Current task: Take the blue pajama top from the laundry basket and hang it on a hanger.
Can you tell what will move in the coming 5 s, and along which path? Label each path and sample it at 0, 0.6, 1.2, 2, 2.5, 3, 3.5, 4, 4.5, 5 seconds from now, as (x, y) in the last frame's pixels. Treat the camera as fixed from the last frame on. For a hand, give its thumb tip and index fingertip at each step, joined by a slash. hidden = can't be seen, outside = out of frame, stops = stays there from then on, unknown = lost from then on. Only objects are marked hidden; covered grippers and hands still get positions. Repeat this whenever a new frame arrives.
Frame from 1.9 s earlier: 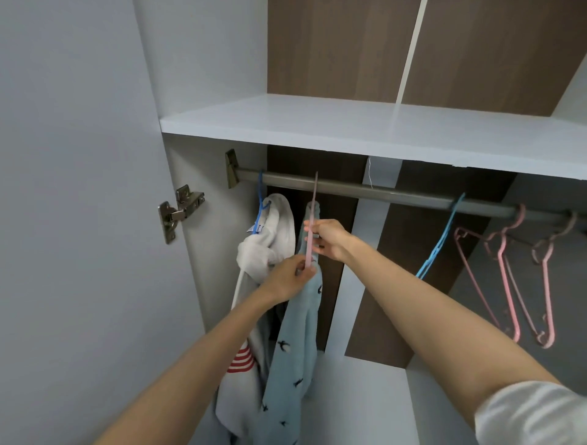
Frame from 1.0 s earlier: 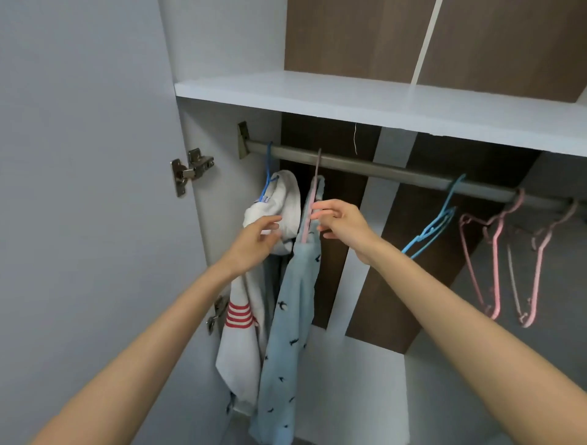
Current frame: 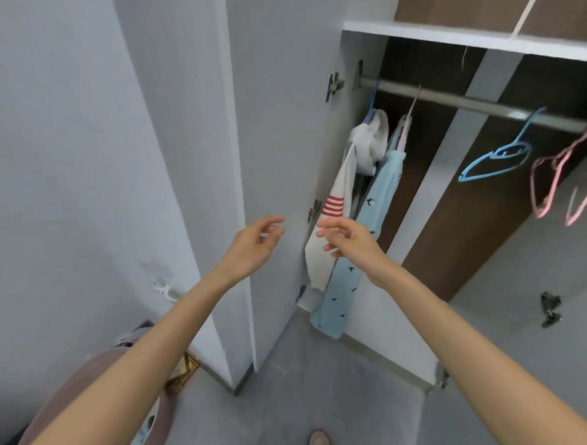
light blue pajama top: (145, 429) (145, 429) (145, 429) (145, 429) (132, 435) (87, 423) outside (65, 339) outside (311, 415)
left hand: (282, 229)/(286, 219) (114, 366)/(123, 345) outside outside outside outside outside outside (40, 395)/(37, 363) (329, 397)/(289, 339)
right hand: (328, 232)/(317, 226) (219, 332)/(201, 333) outside outside/(65, 435) (89, 443)/(85, 442) (23, 394)/(21, 391) outside outside outside outside

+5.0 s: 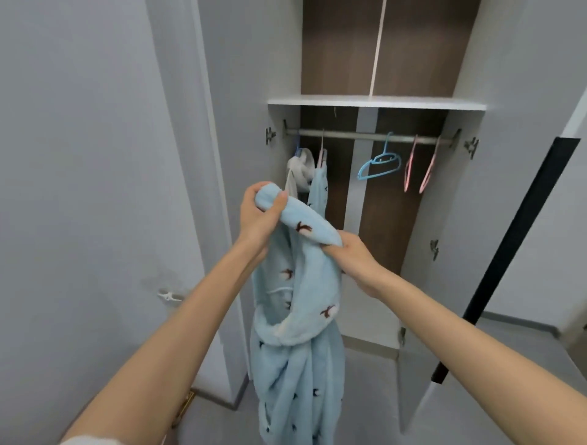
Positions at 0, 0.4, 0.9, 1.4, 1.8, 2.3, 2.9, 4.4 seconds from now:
light blue pajama top: (298, 317) (366, 293) (361, 277) (332, 248) (346, 225) (352, 205) (345, 200) (322, 266)
light blue plastic hanger: (381, 163) (381, 163) (381, 163) (381, 163) (381, 163) (384, 157) (390, 159) (395, 222)
left hand: (285, 193)/(272, 186) (328, 241)/(314, 208) (338, 206)/(338, 205) (356, 180)/(354, 186) (352, 164)/(345, 169) (358, 160)/(349, 166) (355, 162)/(346, 165) (337, 192)/(334, 197)
right hand: (321, 245)/(313, 240) (361, 173)/(357, 184) (380, 185)/(387, 189) (359, 205)/(369, 189) (374, 180)/(378, 184) (383, 152)/(390, 150) (388, 154)/(395, 145) (395, 197)/(395, 193)

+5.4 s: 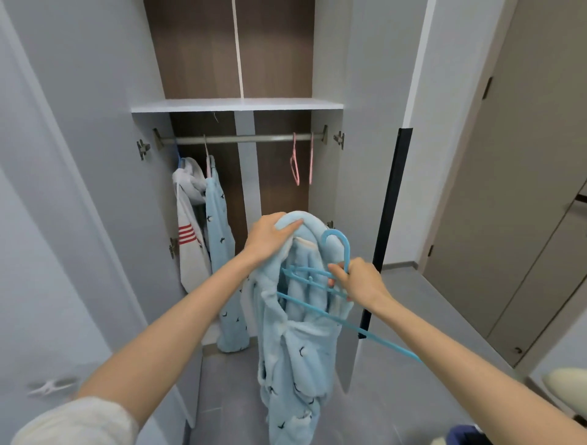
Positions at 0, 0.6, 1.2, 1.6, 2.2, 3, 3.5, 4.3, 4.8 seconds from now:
light blue pajama top: (295, 330) (282, 317) (257, 296) (244, 277) (256, 277) (245, 285) (227, 281) (256, 296) (275, 298)
light blue plastic hanger: (338, 292) (327, 270) (329, 272) (339, 255) (336, 269) (310, 221) (291, 195) (276, 217) (305, 217)
left hand: (299, 216)/(296, 225) (276, 201)/(267, 209) (289, 196)/(300, 197) (245, 176)/(232, 161) (253, 162)/(238, 180) (265, 193)/(266, 196) (234, 167)/(240, 170) (223, 218)/(225, 212) (264, 218)/(265, 219)
right hand: (330, 262)/(332, 285) (325, 238)/(334, 257) (318, 236)/(321, 254) (332, 223)/(340, 231) (324, 246)/(328, 251) (337, 219)/(341, 240) (301, 296)/(286, 295) (359, 248)/(346, 231) (361, 230)/(346, 218)

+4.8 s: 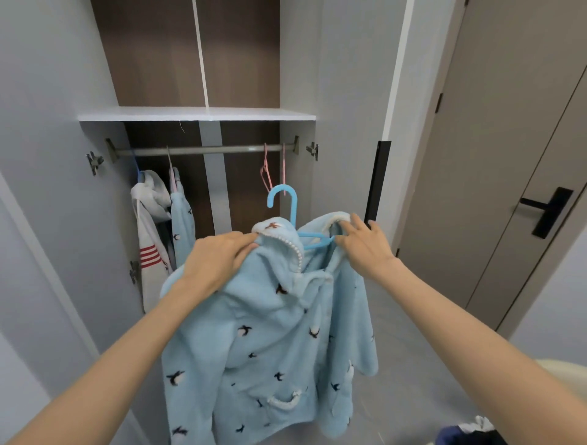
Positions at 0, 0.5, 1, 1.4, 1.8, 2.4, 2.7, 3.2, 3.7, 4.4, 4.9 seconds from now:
light blue pajama top: (271, 330) (286, 321) (280, 315) (284, 331) (283, 332) (287, 338) (299, 344) (304, 341) (296, 337) (295, 347) (311, 349)
light blue plastic hanger: (301, 239) (300, 214) (305, 215) (297, 215) (299, 221) (317, 245) (313, 254) (308, 257) (310, 253) (314, 255) (327, 267)
left hand: (255, 242)/(255, 241) (256, 229)/(256, 234) (259, 230)/(260, 224) (261, 240)/(263, 235) (257, 235)/(256, 246) (270, 248)/(267, 262) (254, 238)/(259, 250) (230, 235)/(237, 231) (282, 239)/(280, 248) (279, 243)/(279, 241) (296, 254)/(294, 258)
right hand: (355, 247)/(337, 235) (354, 232)/(348, 212) (331, 219)/(351, 191) (311, 234)/(319, 217) (325, 225)/(335, 219) (313, 244)/(305, 241) (315, 241)/(310, 243) (315, 242)/(313, 246) (323, 242)/(320, 242) (345, 266)/(344, 253) (329, 272)/(332, 255)

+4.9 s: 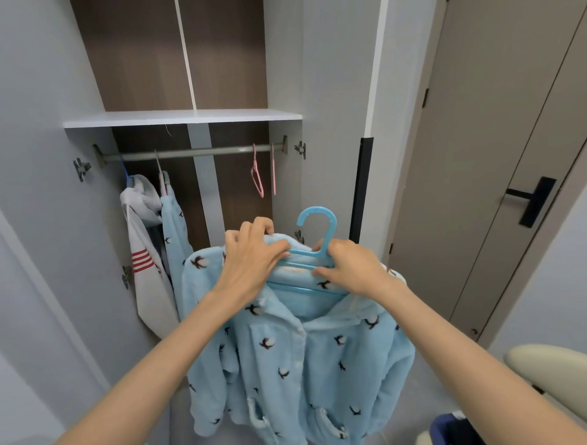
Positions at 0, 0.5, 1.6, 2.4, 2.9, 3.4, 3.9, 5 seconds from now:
light blue pajama top: (298, 344) (318, 352) (301, 321) (240, 231) (218, 217) (207, 210) (202, 214) (207, 230)
light blue plastic hanger: (312, 263) (319, 266) (296, 245) (237, 173) (219, 161) (199, 160) (194, 165) (186, 164)
left hand: (281, 252)/(279, 255) (291, 251)/(288, 245) (256, 237)/(258, 229) (214, 194)/(212, 184) (214, 168)/(215, 178) (203, 170)/(201, 174) (199, 175)/(196, 179) (175, 174)/(176, 170)
right hand: (314, 268)/(317, 252) (323, 263)/(320, 259) (297, 231)/(311, 250) (230, 183)/(233, 187) (213, 168)/(216, 170) (197, 165)/(197, 166) (191, 170)/(191, 171) (210, 173)/(206, 170)

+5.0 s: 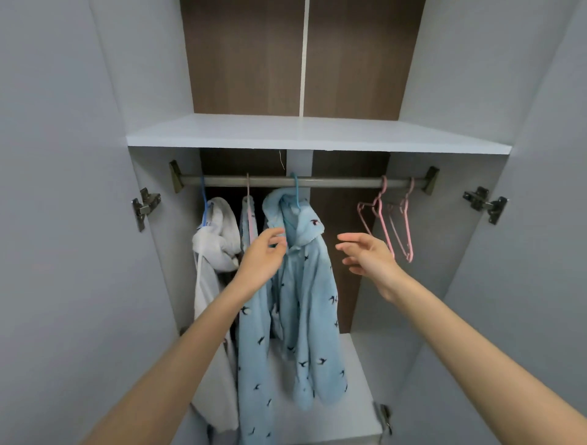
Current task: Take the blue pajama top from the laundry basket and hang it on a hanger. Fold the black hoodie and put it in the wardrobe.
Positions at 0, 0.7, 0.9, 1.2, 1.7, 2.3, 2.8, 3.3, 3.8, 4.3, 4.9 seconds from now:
left hand: (282, 240)/(283, 228) (417, 391)/(419, 361) outside outside unknown
right hand: (344, 247)/(336, 238) outside/(513, 425) outside unknown

